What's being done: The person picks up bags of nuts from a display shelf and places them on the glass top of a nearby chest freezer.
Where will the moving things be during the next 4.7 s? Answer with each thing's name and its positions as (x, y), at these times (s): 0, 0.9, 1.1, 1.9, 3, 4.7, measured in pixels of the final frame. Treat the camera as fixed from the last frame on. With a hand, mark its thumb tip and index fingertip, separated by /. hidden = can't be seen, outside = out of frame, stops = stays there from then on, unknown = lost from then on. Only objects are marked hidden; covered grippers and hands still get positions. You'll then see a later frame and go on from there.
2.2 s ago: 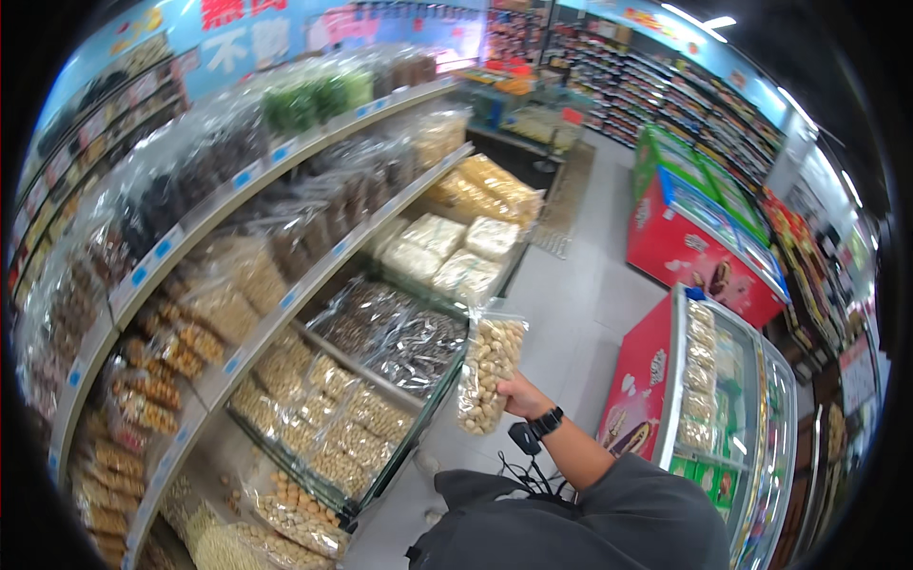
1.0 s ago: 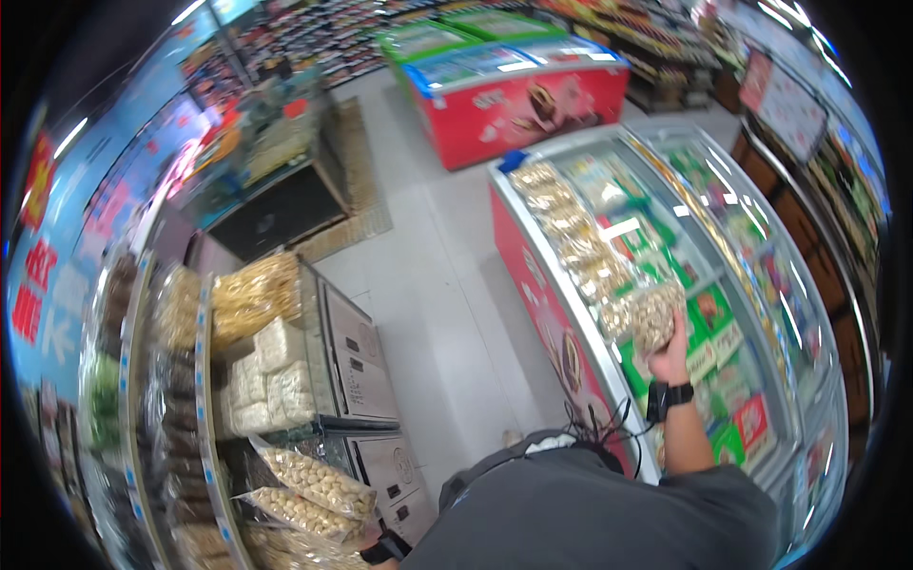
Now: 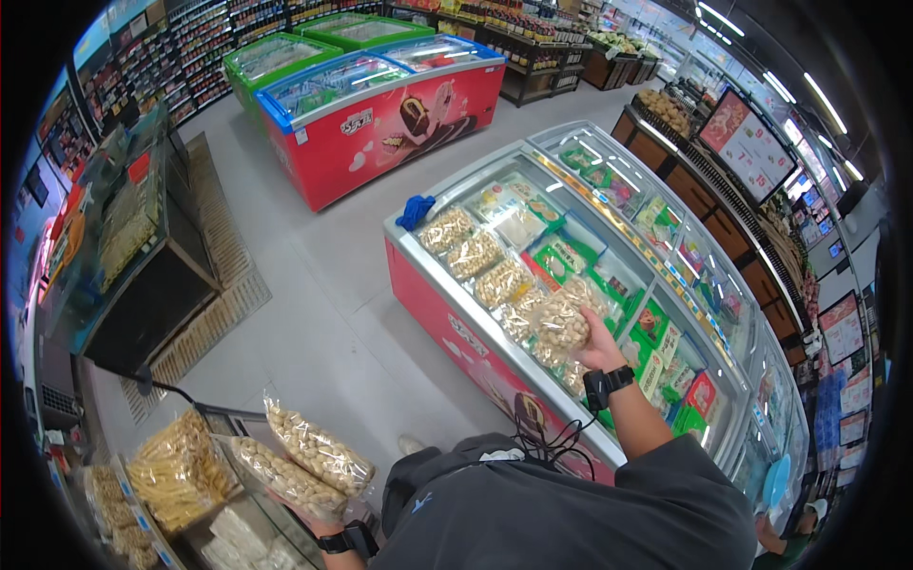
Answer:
clear bag of pistachios: (566, 316) (489, 207) (491, 200) stops
clear bag of pistachios: hidden hidden hidden (438, 189) (515, 237) (513, 222)
clear bag of pistachios: hidden hidden hidden (410, 191) (422, 201) (539, 247)
right hand: (583, 306)/(567, 307) (489, 206)/(494, 210) (490, 198)/(496, 203) (458, 175)/(453, 190) (518, 236)/(532, 249) (556, 290)/(546, 294)

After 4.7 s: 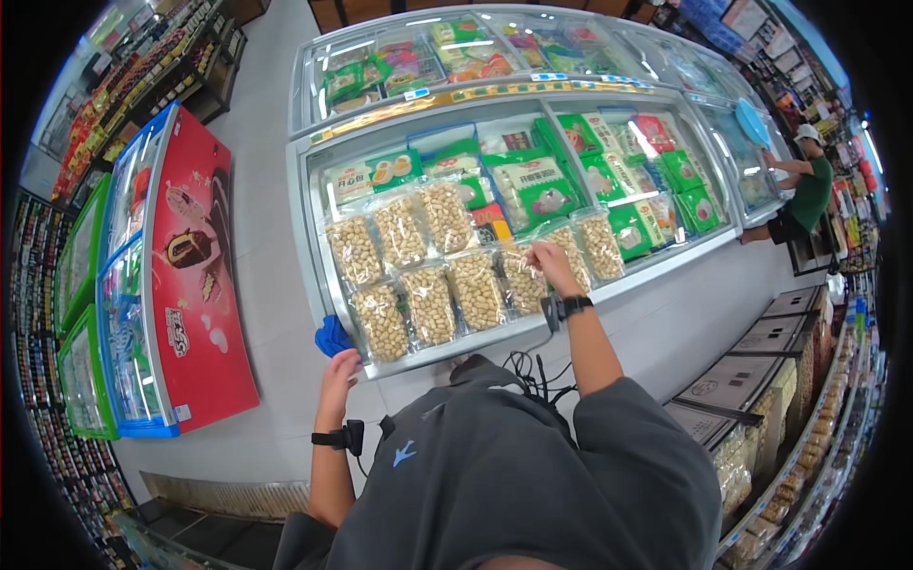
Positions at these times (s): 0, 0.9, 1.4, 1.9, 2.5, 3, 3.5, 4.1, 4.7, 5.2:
left hand: (350, 362)/(354, 355) (425, 442)/(422, 423) (601, 410)/(603, 396) (687, 432)/(691, 424) (720, 397)/(722, 392) (742, 401)/(741, 400) (752, 442)/(750, 442) (768, 446)/(764, 449) (764, 443)/(759, 445) (748, 453)/(741, 460)
right hand: (531, 245)/(525, 256) (689, 444)/(688, 435) (703, 497)/(704, 491) (677, 519)/(675, 513) (711, 478)/(709, 477) (710, 482)/(703, 483) (703, 475)/(696, 480) (698, 472)/(699, 488) (712, 468)/(699, 478) (726, 467)/(725, 474)

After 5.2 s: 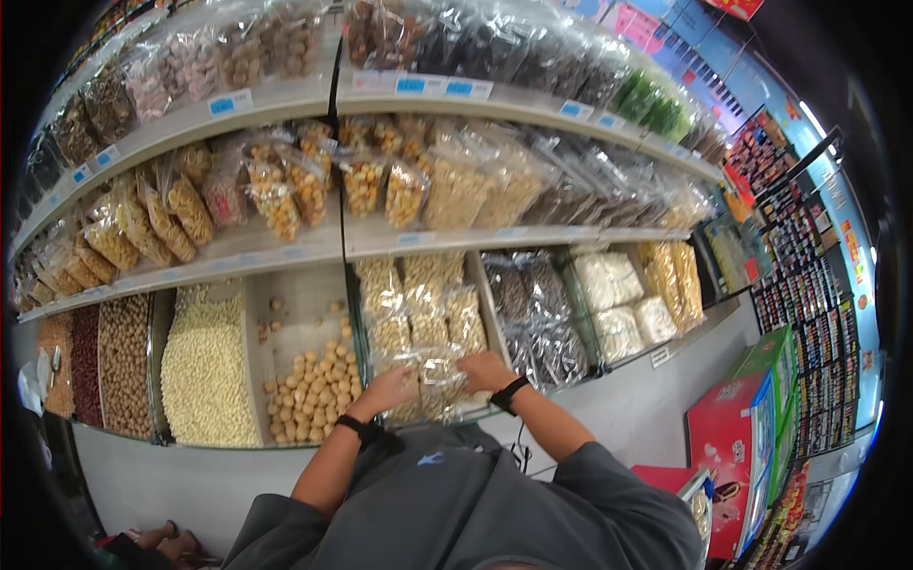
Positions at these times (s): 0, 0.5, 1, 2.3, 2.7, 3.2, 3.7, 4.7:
clear bag of pistachios: (438, 382) (396, 377) (313, 385) (299, 390) (269, 414) hidden hidden hidden
clear bag of pistachios: (432, 274) (432, 274) (434, 280) (343, 370) (308, 389) hidden hidden hidden
clear bag of pistachios: (379, 285) (379, 285) (379, 285) (379, 285) (379, 285) (383, 289) (410, 313) (648, 472)
left hand: (418, 395)/(411, 371) (402, 399)/(398, 379) (300, 392)/(319, 381) (277, 385)/(321, 362) (246, 414)/(283, 385) unknown
right hand: (468, 387)/(465, 371) (427, 331)/(422, 331) (420, 291)/(441, 290) (387, 338)/(385, 330) (386, 293)/(410, 275) (371, 291)/(390, 293) (414, 328)/(427, 302) (630, 476)/(625, 469)

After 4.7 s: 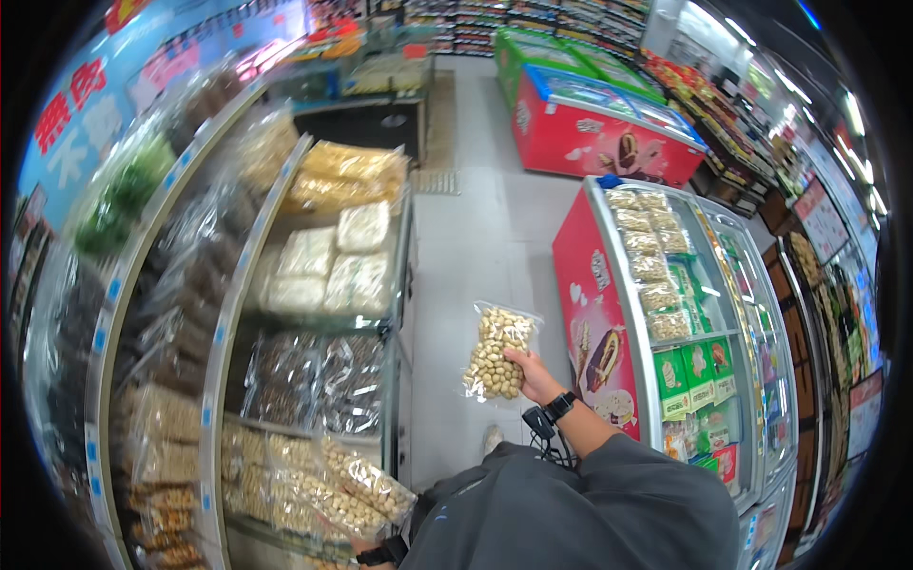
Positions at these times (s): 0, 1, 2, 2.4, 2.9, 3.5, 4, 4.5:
clear bag of pistachios: hidden hidden (510, 179) (540, 180) (596, 168) (629, 177) (657, 186) (680, 198)
clear bag of pistachios: hidden hidden (521, 212) (548, 215) (592, 199) (622, 207) (653, 217) (672, 253)
clear bag of pistachios: (499, 352) (669, 360) (651, 274) (664, 282) (678, 270) (675, 286) (682, 266) (682, 266)
right hand: (507, 352)/(500, 346) (674, 363)/(665, 359) (658, 279)/(652, 279) (671, 286)/(665, 287) (683, 272)/(680, 277) (674, 277)/(673, 290) (678, 243)/(673, 253) (674, 250)/(674, 261)

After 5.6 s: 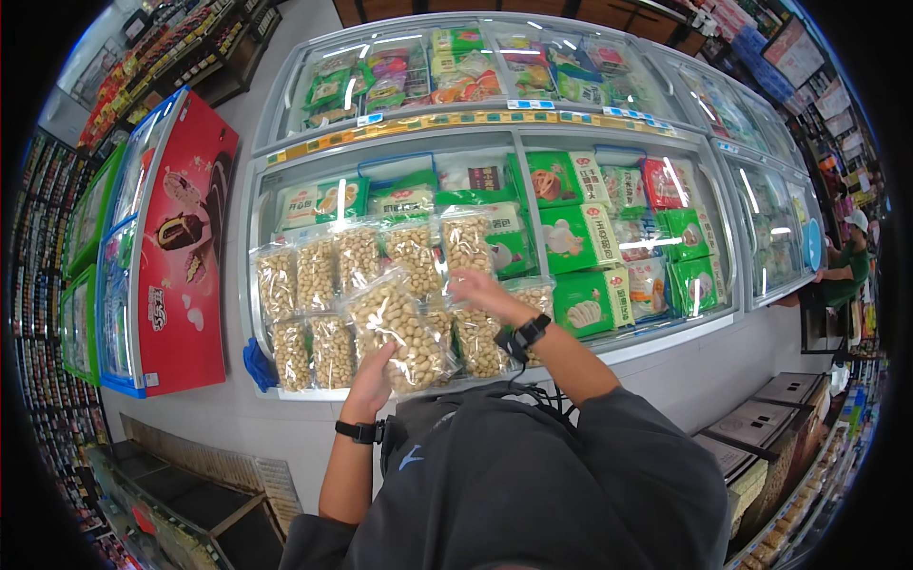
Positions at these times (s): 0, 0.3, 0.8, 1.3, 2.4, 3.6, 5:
clear bag of pistachios: (398, 331) (461, 315) (525, 238) (514, 239) (514, 242) (514, 242) hidden
left hand: (389, 345)/(401, 340) (442, 340)/(445, 332) (384, 370)/(394, 365) (371, 373)/(383, 368) (369, 430)/(376, 429) (606, 482)/(607, 478) (721, 491)/(716, 489)
right hand: (454, 291)/(454, 273) (473, 337)/(464, 312) (524, 248)/(531, 239) (517, 249)/(536, 237) unknown

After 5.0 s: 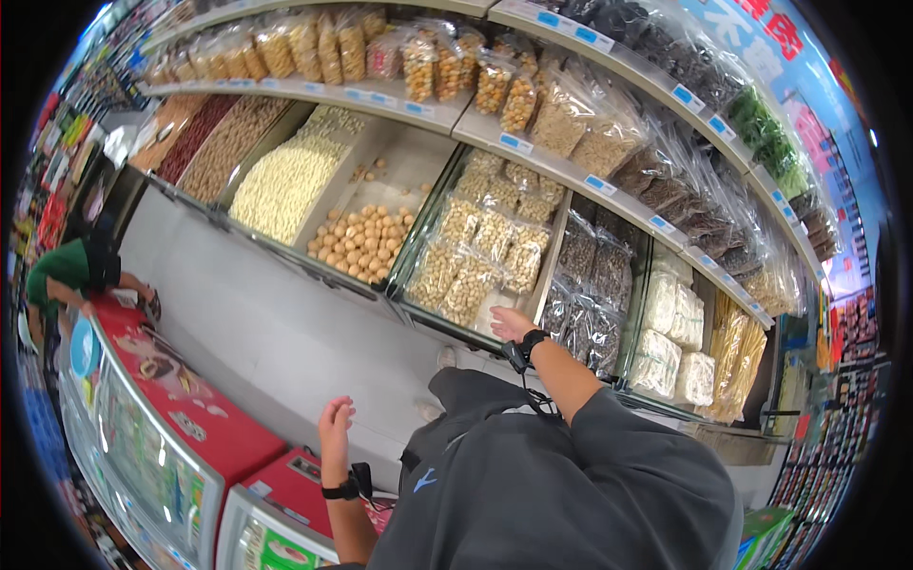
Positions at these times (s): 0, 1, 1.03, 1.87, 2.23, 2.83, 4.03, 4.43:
clear bag of pistachios: (468, 289) (478, 288) (484, 283) (354, 240) (329, 252) (415, 251) (334, 254) (333, 244)
clear bag of pistachios: (434, 274) (434, 274) (434, 274) (434, 274) (440, 274) (460, 243) (381, 247) (385, 238)
clear bag of pistachios: (524, 258) (524, 258) (524, 258) (524, 258) (524, 258) (524, 258) (503, 252) (509, 261)
left hand: (344, 405)/(348, 399) (384, 277)/(387, 267) (391, 274)/(394, 262) (348, 253)/(359, 243) (314, 254)/(334, 252) (396, 233)/(426, 244) (308, 231)/(347, 234) (314, 226)/(355, 224)
right hand: (492, 306)/(492, 307) (472, 286)/(490, 283) (477, 282)/(489, 280) (449, 274)/(471, 284) (439, 273)/(449, 280) (454, 248)/(471, 245) (487, 276)/(515, 265) (500, 281)/(514, 269)

